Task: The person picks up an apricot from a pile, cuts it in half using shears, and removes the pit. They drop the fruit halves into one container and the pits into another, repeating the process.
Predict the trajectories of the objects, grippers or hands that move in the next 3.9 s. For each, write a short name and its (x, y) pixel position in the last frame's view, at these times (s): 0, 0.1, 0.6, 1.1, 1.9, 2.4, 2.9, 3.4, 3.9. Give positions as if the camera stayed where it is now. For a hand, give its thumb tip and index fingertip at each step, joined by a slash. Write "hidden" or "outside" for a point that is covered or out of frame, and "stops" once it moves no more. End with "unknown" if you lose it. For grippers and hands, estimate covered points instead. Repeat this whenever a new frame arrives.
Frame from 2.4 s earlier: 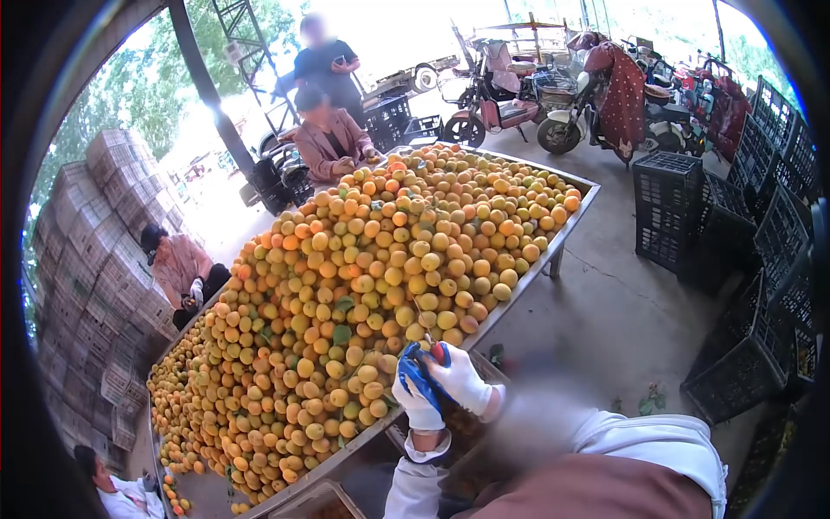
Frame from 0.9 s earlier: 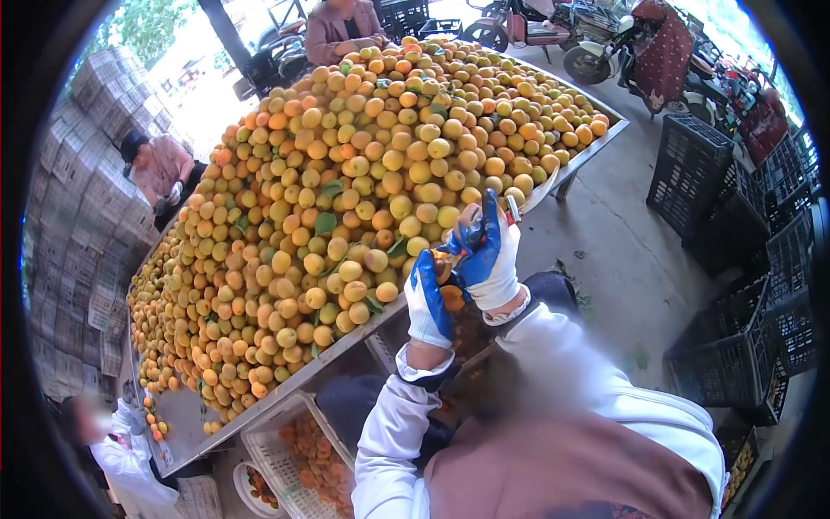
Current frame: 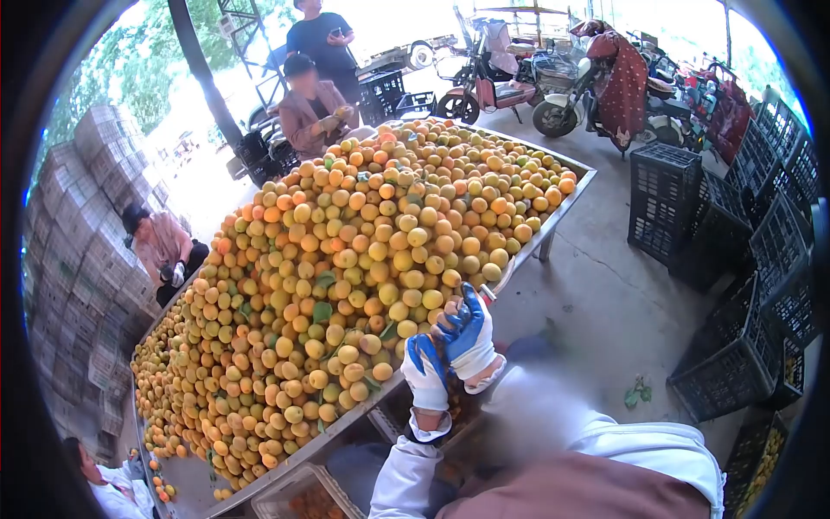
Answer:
red-handled curved cutting tool: (488, 296) (490, 296) (500, 291) (490, 296) hidden hidden (398, 352) (409, 349) (423, 347)
orange apricot: (438, 348) (442, 348) (443, 346) (439, 340) hidden hidden (384, 361) (404, 363) (409, 359)
left hand: (423, 340)/(429, 341) (424, 341)/(431, 340) (423, 335)/(438, 337) (427, 343)/(430, 340) (386, 339)/(404, 338) (381, 349)/(392, 347) (367, 343)/(383, 348) (379, 343)/(399, 347) (396, 354)/(411, 345)
right hand: (471, 286)/(467, 311) (473, 285)/(472, 314) (484, 283)/(475, 298) (472, 287)/(470, 311) (432, 319)/(424, 321) (420, 367)/(415, 338) (416, 345)/(404, 342) (405, 371)/(407, 349) (416, 359)/(422, 345)

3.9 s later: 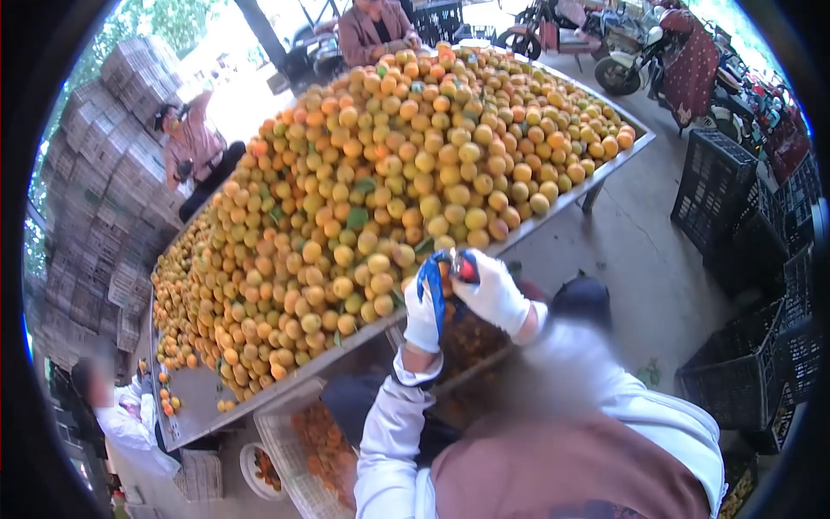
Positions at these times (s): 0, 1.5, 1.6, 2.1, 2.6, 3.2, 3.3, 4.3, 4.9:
red-handled curved cutting tool: (462, 265) (482, 232) (488, 229) hidden hidden (464, 261) (460, 266) (438, 271) (438, 273)
bright orange apricot: hidden hidden hidden hidden (305, 114) (348, 184) (369, 197) (392, 242) (407, 252)
left hand: (432, 268)/(448, 261) (356, 169)/(338, 140) (356, 145)/(336, 120) (322, 128)/(314, 109) (317, 124)/(316, 108) (345, 189)/(340, 170) (371, 208)/(360, 181) (403, 258)/(384, 229) (414, 264)/(399, 242)
right hand: (452, 276)/(461, 262) (483, 246)/(477, 242) (489, 242)/(483, 238) (503, 242)/(502, 233) (495, 263)/(487, 250) (466, 276)/(464, 266) (461, 277)/(458, 266) (448, 292)/(441, 290) (435, 290)/(438, 286)

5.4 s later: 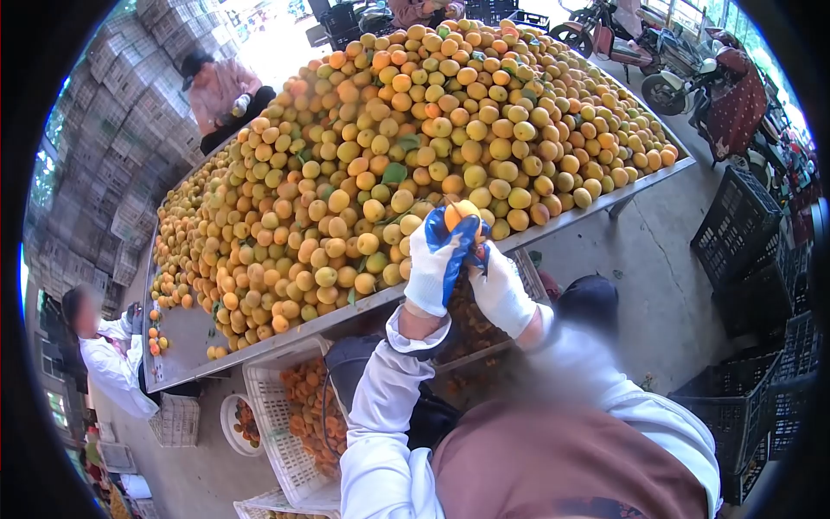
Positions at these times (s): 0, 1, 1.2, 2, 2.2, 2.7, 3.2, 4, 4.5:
red-handled curved cutting tool: (481, 249) (536, 205) (484, 235) (574, 235) (574, 226) (567, 220) (487, 266) (528, 241) (516, 234)
bright orange apricot: (462, 218) (450, 223) (458, 249) (520, 273) (510, 271) (494, 265) (471, 294) (273, 392) hidden
left hand: (463, 217)/(473, 216) (438, 218)/(466, 214) (434, 226)/(460, 220) (504, 252)/(516, 251) (500, 252)/(508, 248) (475, 240)/(499, 258) (457, 252)/(482, 258) (257, 366)/(260, 363) (347, 208)/(324, 189)
right hand: (471, 260)/(471, 246) (508, 226)/(500, 224) (483, 248)/(490, 230) (553, 223)/(542, 223) (557, 214)/(541, 224) (536, 219)/(532, 228) (479, 284)/(483, 256) (519, 260)/(521, 248) (516, 251)/(517, 242)

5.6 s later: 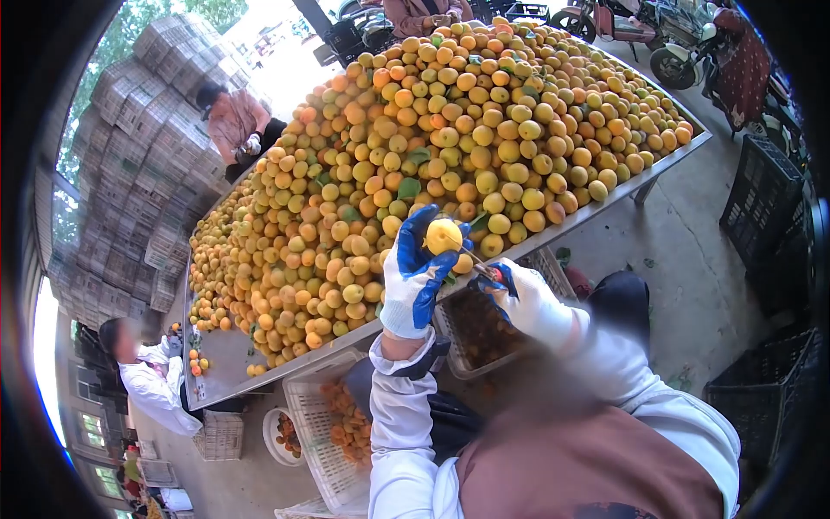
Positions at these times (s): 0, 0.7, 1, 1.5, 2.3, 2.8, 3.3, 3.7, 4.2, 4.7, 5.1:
yellow apricot: (444, 237) (437, 240) (441, 236) (447, 240) (462, 235) (466, 238) (463, 245) (457, 246) (470, 247) stops
left hand: (453, 252)/(438, 212) (438, 249)/(433, 216) (436, 249)/(433, 216) (451, 257)/(432, 215) (451, 235)/(469, 226) (457, 235)/(475, 232) (469, 245)/(465, 229) (464, 237)/(471, 239) (459, 241)/(483, 236) (452, 240)/(479, 235) (449, 241)/(487, 234)
right hand: (487, 290)/(491, 279) (480, 286)/(484, 280) (481, 285)/(485, 278) (479, 287)/(483, 280) (479, 277)/(484, 272) (481, 280)/(485, 271) (477, 281)/(475, 276) (471, 279)/(468, 274) (470, 279)/(470, 293) (469, 286)/(470, 285) (475, 290)/(478, 287)

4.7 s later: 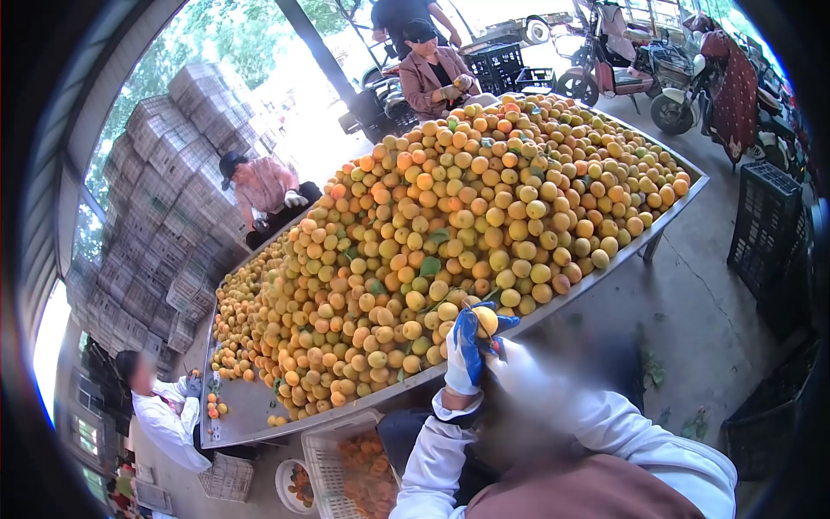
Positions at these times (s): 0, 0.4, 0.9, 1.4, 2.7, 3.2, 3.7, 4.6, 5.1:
red-handled curved cutting tool: (493, 343) (492, 342) (523, 306) (517, 311) (507, 308) (592, 280) (604, 316) (591, 299) (587, 334)
yellow apricot: (482, 322) (485, 323) (480, 328) (508, 328) (503, 342) (508, 337) (534, 339) (525, 325) (530, 325)
left hand: (465, 315)/(489, 309) (463, 316)/(496, 308) (476, 318)/(478, 308) (515, 333)/(494, 306) (493, 337)/(507, 331) (498, 333)/(510, 328) (529, 336)/(540, 331) (535, 334)/(525, 318) (538, 334)/(531, 316)
right hand: (481, 353)/(482, 352) (486, 356)/(488, 354) (511, 319)/(514, 326) (505, 320)/(505, 323) (509, 329)/(514, 316) (574, 276)/(567, 296) (580, 301)/(570, 324) (572, 291)/(561, 295) (553, 311)/(553, 306)

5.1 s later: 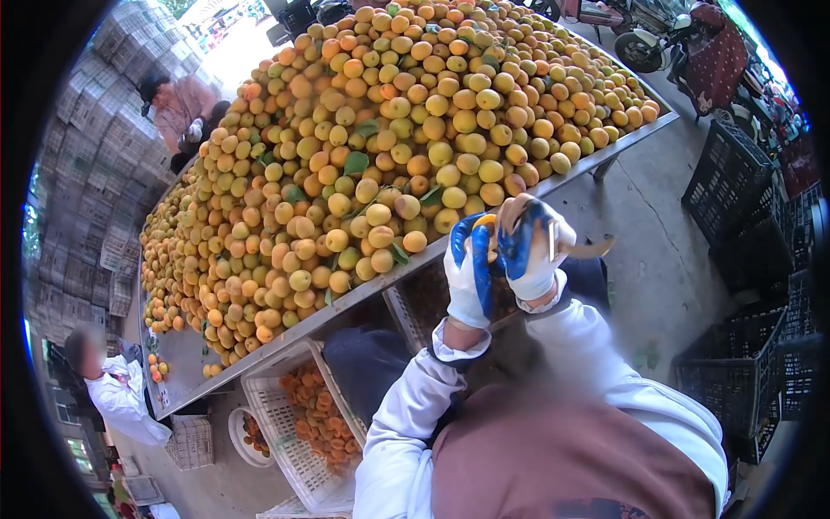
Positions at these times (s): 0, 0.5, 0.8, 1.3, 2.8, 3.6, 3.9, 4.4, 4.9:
red-handled curved cutting tool: (563, 247) (588, 202) (581, 205) (567, 218) (598, 184) (560, 189) (501, 206) (472, 223) (441, 239)
yellow apricot: (488, 231) (490, 230) (490, 233) (487, 239) (308, 302) hidden hidden hidden hidden
left hand: (496, 243)/(487, 220) (500, 246)/(488, 219) (504, 246)/(486, 219) (500, 247)/(485, 223) (291, 294)/(311, 276) (300, 213)/(282, 190) (313, 189)/(303, 168) (315, 190)/(304, 161) (309, 194)/(324, 177)
right hand: (520, 213)/(519, 207) (573, 182)/(554, 203) (558, 183)/(542, 201) (551, 185)/(532, 208) (584, 176)/(566, 186) (538, 184)/(528, 199) (488, 218)/(484, 218) (466, 237)/(458, 231) (445, 257)/(443, 252)

